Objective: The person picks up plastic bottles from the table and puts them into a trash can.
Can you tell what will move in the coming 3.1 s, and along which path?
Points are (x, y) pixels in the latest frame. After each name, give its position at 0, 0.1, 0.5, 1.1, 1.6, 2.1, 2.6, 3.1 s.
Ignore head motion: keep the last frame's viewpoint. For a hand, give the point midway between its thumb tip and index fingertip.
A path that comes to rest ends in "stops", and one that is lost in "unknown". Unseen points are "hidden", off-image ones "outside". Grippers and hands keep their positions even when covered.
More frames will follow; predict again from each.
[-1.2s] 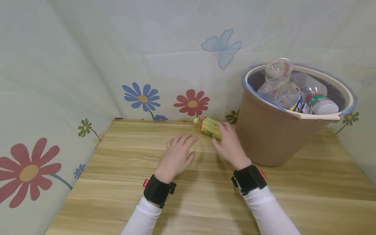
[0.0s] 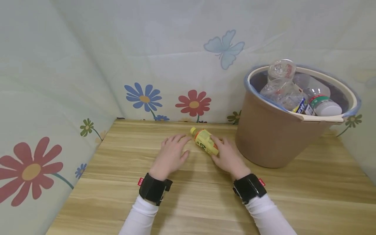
small plastic bottle with yellow label and cap: (206, 142) (205, 146) (203, 154) (208, 155) (214, 145) (218, 144) (220, 131) (231, 82)
left hand: (193, 144) (193, 143) (193, 144) (204, 152) (212, 148) (216, 147) (207, 136) (207, 136)
right hand: (213, 145) (212, 148) (210, 154) (216, 153) (232, 133) (226, 134) (222, 123) (229, 82)

